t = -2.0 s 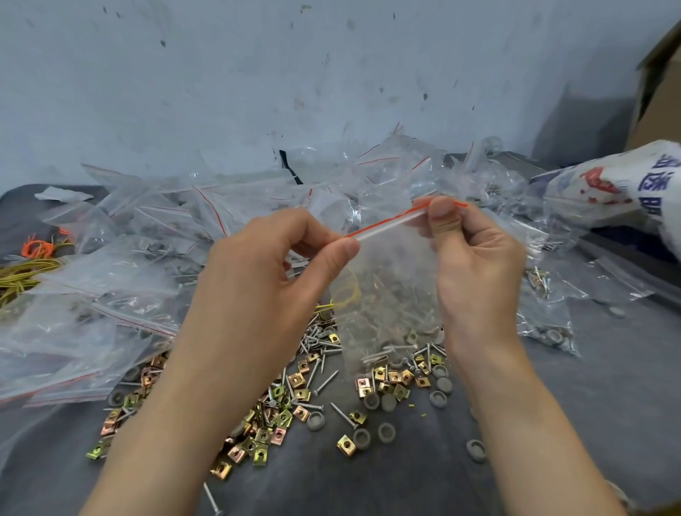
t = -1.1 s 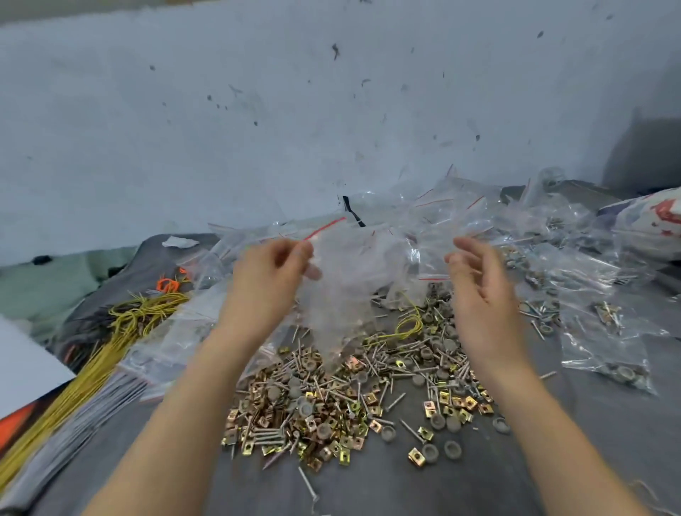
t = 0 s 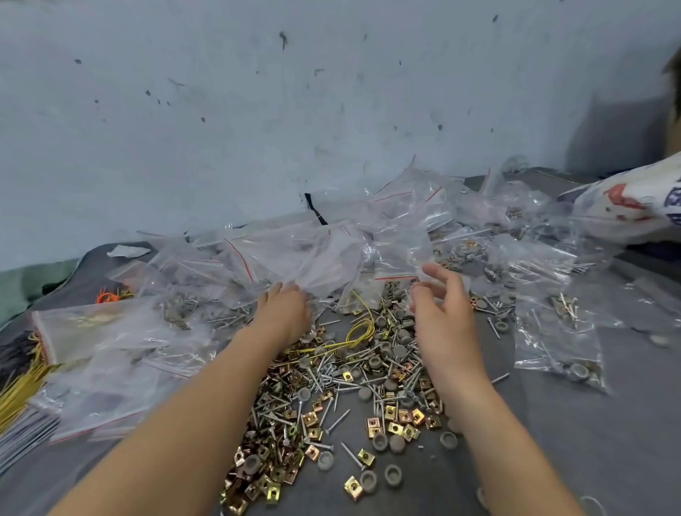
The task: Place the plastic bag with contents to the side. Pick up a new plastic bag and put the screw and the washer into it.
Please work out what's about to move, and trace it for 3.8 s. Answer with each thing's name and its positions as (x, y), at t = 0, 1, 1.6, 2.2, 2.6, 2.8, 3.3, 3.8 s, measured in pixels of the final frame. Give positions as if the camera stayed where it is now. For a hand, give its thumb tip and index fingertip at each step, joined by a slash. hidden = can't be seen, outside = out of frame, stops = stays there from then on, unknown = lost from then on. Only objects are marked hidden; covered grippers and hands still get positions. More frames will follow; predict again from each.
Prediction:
clear zip bag with red seal: hidden (303, 326) (331, 354) (319, 357) (331, 333) (335, 329) (347, 328) (342, 313)
left hand: (306, 303)/(305, 300) (259, 265)/(282, 264) (276, 338)/(299, 335) (291, 333)/(304, 348) (290, 326)/(306, 338) (293, 327)/(307, 341) (313, 336)/(320, 342) (315, 343)/(330, 342)
right hand: (420, 282)/(421, 263) (355, 299)/(335, 322) (375, 317)/(364, 308) (292, 343)/(298, 311) (290, 354)/(295, 337) (295, 351)/(300, 335) (316, 343)/(316, 351) (315, 345)/(322, 349)

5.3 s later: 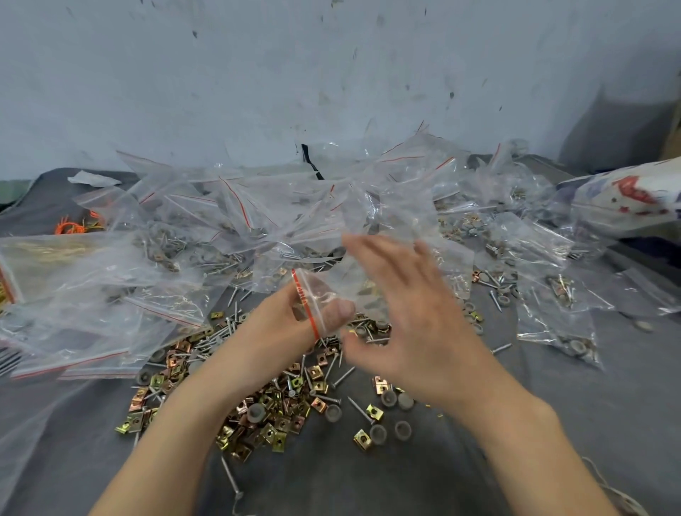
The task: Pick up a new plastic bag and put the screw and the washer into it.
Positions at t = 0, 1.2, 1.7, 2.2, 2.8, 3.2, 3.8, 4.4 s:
clear zip bag with red seal: (351, 289) (361, 315) (390, 294) (388, 292) (386, 292) (384, 288) (378, 291) (372, 291)
left hand: (359, 304)/(344, 290) (366, 330)/(356, 297) (331, 326)/(322, 301) (315, 340)/(311, 327) (303, 327)/(305, 306) (322, 331)/(314, 316) (319, 277)/(318, 281) (350, 286)/(364, 276)
right hand: (342, 329)/(342, 235) (327, 356)/(332, 289) (367, 313)/(380, 262) (365, 311)/(381, 257) (360, 313)/(377, 257) (358, 309)/(378, 252) (350, 311)/(369, 252) (336, 316)/(360, 252)

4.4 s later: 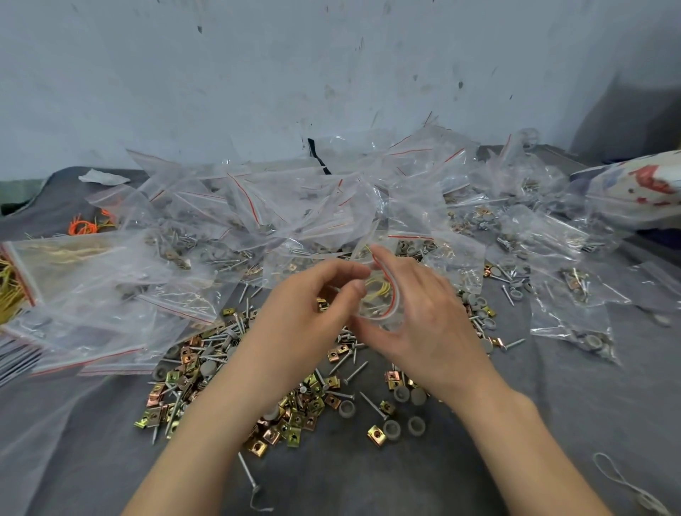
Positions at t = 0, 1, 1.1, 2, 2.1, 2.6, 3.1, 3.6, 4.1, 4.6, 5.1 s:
clear zip bag with red seal: (384, 287) (444, 271) (443, 271) (409, 268) (404, 269) (382, 281) (380, 285) (402, 272) (443, 267) (441, 267) (397, 272)
silver screw: hidden hidden hidden (301, 278) (295, 271) (309, 262) (366, 274) hidden hidden hidden hidden
silver screw: hidden hidden hidden hidden hidden hidden hidden hidden hidden (325, 285) (308, 233)
left hand: (363, 282)/(376, 273) (345, 326)/(349, 314) (345, 327)/(349, 316) (302, 287)/(319, 279) (300, 277)/(310, 267) (300, 244)/(320, 256) (356, 261)/(374, 249) (335, 283)/(343, 274) (364, 336)/(360, 326) (328, 295)/(342, 286) (313, 225)/(323, 213)
right hand: (348, 312)/(371, 248) (450, 232)/(465, 207) (448, 234)/(465, 206) (371, 284)/(411, 213) (366, 288)/(406, 217) (349, 301)/(382, 227) (343, 308)/(376, 235) (364, 291)/(398, 220) (449, 234)/(465, 204) (442, 237)/(463, 204) (360, 286)/(396, 213)

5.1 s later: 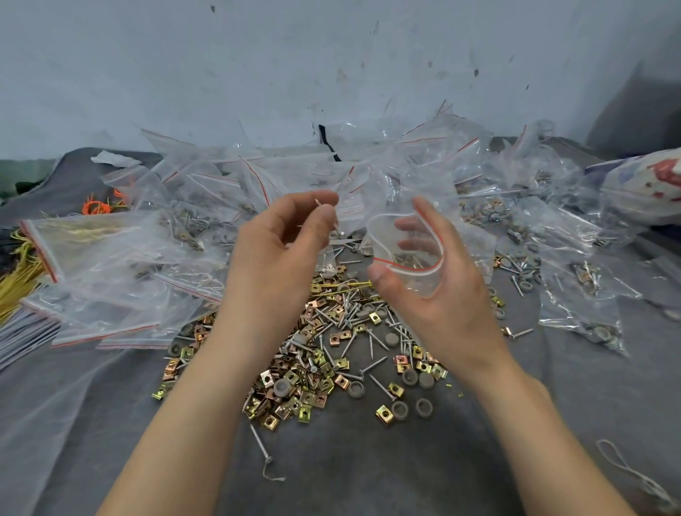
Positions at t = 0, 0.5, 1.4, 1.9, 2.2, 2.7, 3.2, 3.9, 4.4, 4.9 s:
clear zip bag with red seal: (412, 255) (404, 260) (446, 251) (450, 251) (448, 254) (415, 264) (411, 267) (445, 252) (453, 252) (465, 261)
silver screw: hidden hidden hidden hidden (361, 309) (358, 203) hidden hidden hidden hidden
left hand: (330, 206)/(341, 195) (393, 244)/(405, 226) (367, 314)/(366, 301) (343, 327)/(373, 296) (358, 302)/(365, 302) (367, 198)/(370, 178) (391, 222)/(403, 209) (353, 305)/(363, 293) (352, 293)/(359, 285) (341, 253)/(344, 249)
right hand: (375, 267)/(412, 197) (364, 280)/(400, 204) (438, 228)/(465, 187) (445, 222)/(472, 188) (441, 226)/(470, 185) (381, 263)/(419, 196) (374, 271)/(412, 199) (442, 222)/(469, 183) (452, 218)/(477, 183) (550, 185)/(486, 182)

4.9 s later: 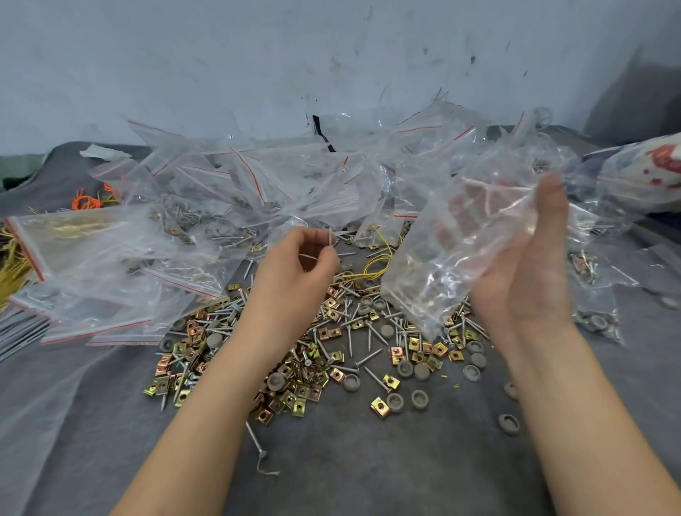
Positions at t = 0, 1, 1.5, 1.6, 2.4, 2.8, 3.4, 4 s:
clear zip bag with red seal: (460, 250) (473, 233) (410, 255) (404, 256) (433, 252) (441, 248) (433, 252) (435, 252)
silver screw: (331, 238) (327, 228) (368, 170) (384, 193) hidden hidden hidden hidden
left hand: (333, 245)/(336, 240) (334, 234)/(336, 235) (371, 166)/(372, 157) (386, 187)/(387, 176) (345, 278)/(347, 272) (343, 317)/(345, 300) (343, 323)/(345, 310) (353, 306)/(352, 294)
right hand: (546, 170)/(481, 169) (557, 180)/(480, 187) (373, 262)/(411, 186) (364, 265)/(406, 186) (430, 216)/(450, 184) (445, 214)/(463, 177) (413, 222)/(453, 170) (413, 223)/(455, 171)

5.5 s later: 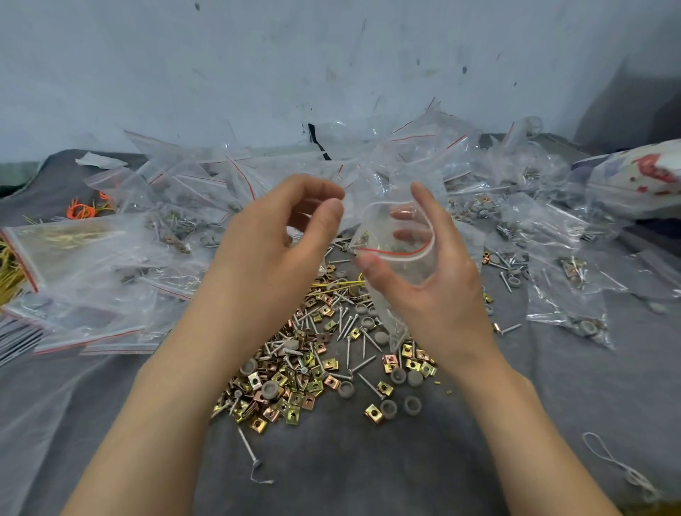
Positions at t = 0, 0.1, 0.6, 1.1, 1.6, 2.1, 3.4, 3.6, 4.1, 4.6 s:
clear zip bag with red seal: (396, 261) (409, 257) (433, 247) (434, 257) (416, 261) (401, 271) (409, 269) (409, 272) (390, 268) (443, 256)
left hand: (337, 201)/(347, 193) (318, 216)/(325, 207) (324, 303)/(324, 289) (380, 277)/(388, 263) (377, 260)/(408, 240) (378, 275)/(378, 277) (390, 268)/(402, 281) (382, 277)/(398, 285) (369, 250)/(383, 274) (366, 300)/(374, 290)
right hand: (363, 256)/(415, 181) (378, 243)/(428, 175) (420, 217)/(458, 170) (410, 234)/(450, 179) (378, 264)/(424, 190) (362, 302)/(398, 199) (370, 286)/(391, 204) (375, 288)/(389, 209) (353, 292)/(380, 210) (422, 237)/(473, 176)

